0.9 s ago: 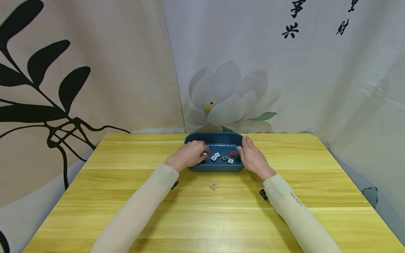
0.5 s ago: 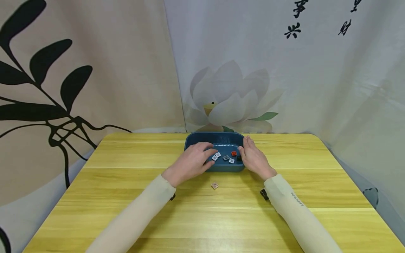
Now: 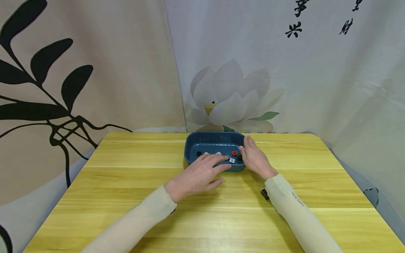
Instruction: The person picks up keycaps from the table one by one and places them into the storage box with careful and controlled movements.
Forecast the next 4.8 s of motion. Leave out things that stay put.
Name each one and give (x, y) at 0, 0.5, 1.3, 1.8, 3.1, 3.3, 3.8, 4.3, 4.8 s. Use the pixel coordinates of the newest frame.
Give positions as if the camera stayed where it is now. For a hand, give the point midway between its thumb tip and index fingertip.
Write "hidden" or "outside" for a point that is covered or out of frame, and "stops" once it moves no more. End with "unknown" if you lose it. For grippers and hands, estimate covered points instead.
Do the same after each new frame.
left hand: (223, 174) (224, 188) (216, 192) (210, 191) (209, 182) (209, 178) (210, 160) (210, 152) (210, 154)

